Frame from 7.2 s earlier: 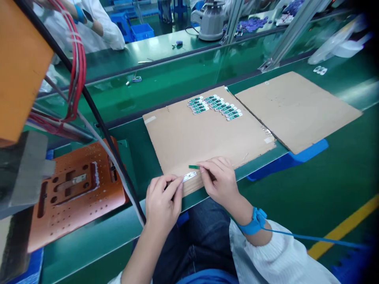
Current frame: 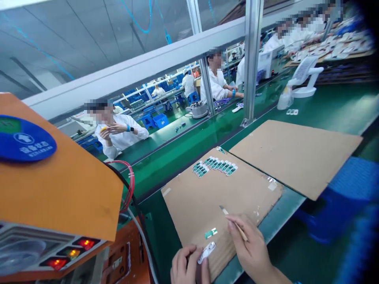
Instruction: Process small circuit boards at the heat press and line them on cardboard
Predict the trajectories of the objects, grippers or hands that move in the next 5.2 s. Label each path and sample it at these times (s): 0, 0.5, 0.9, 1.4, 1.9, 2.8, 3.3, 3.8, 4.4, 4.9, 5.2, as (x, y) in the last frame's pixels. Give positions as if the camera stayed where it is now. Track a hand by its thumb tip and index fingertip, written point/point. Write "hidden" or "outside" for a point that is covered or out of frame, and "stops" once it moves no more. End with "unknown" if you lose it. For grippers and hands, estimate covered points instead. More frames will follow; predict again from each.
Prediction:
white plastic housing: (207, 252) (201, 234) (197, 220) (192, 203) (196, 207) (192, 208) (194, 208) stops
wooden-handled craft knife: (233, 222) (230, 222) (231, 221) (204, 190) (204, 195) (211, 214) stops
right hand: (231, 224)/(224, 218) (229, 225)/(222, 223) (228, 224)/(221, 218) (196, 188)/(194, 186) (197, 197)/(194, 193) (205, 212)/(201, 211) stops

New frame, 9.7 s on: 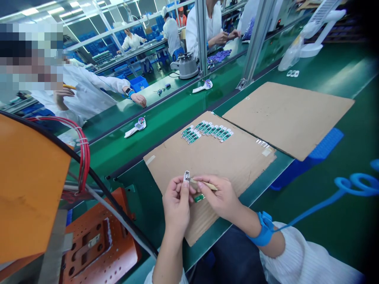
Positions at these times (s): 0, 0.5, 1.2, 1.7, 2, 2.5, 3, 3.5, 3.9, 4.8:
white plastic housing: (187, 177) (187, 178) (187, 178) (187, 178) (186, 178) (187, 178) (186, 178) (187, 178) (186, 178) (183, 231)
wooden-handled craft knife: (203, 184) (204, 184) (204, 183) (204, 183) (204, 183) (203, 183) (204, 183) (205, 183) (203, 184) (163, 144)
left hand: (189, 179)/(189, 181) (189, 179)/(189, 181) (188, 179)/(189, 181) (189, 179)/(189, 181) (189, 178)/(189, 181) (189, 179)/(189, 181) (189, 179)/(189, 181) (189, 179)/(189, 181) (188, 179)/(189, 181) (179, 238)/(187, 229)
right hand: (200, 183)/(192, 180) (200, 183)/(192, 180) (200, 183)/(192, 180) (200, 182)/(192, 180) (200, 183)/(192, 180) (200, 183)/(192, 180) (200, 183)/(192, 180) (201, 182)/(193, 179) (200, 183)/(192, 180) (157, 148)/(161, 151)

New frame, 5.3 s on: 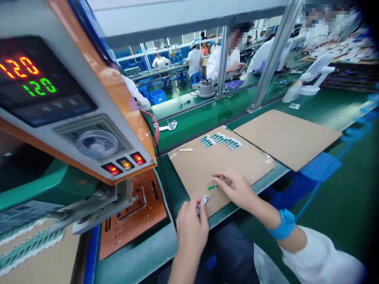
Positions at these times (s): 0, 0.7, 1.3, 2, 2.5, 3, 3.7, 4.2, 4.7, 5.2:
white plastic housing: (203, 204) (214, 193) (214, 193) (211, 193) stops
small green circuit board: (213, 187) (222, 177) (221, 181) (218, 188) (216, 190) stops
left hand: (201, 204)/(204, 205) (213, 193)/(213, 193) (210, 202)/(213, 196) (205, 198)/(205, 192) (205, 198)/(205, 194) stops
right hand: (214, 176)/(211, 176) (227, 177)/(224, 180) (224, 187)/(218, 185) (223, 186)/(220, 186) (221, 186)/(218, 189) stops

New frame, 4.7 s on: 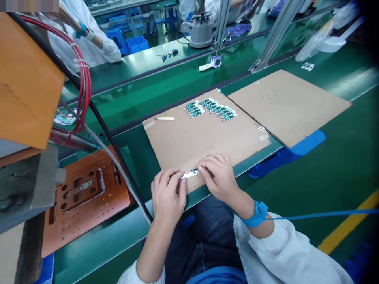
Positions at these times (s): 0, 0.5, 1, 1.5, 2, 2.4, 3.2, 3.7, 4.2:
small green circuit board: (194, 170) (194, 170) (194, 170) (194, 170) (195, 166) (196, 163) stops

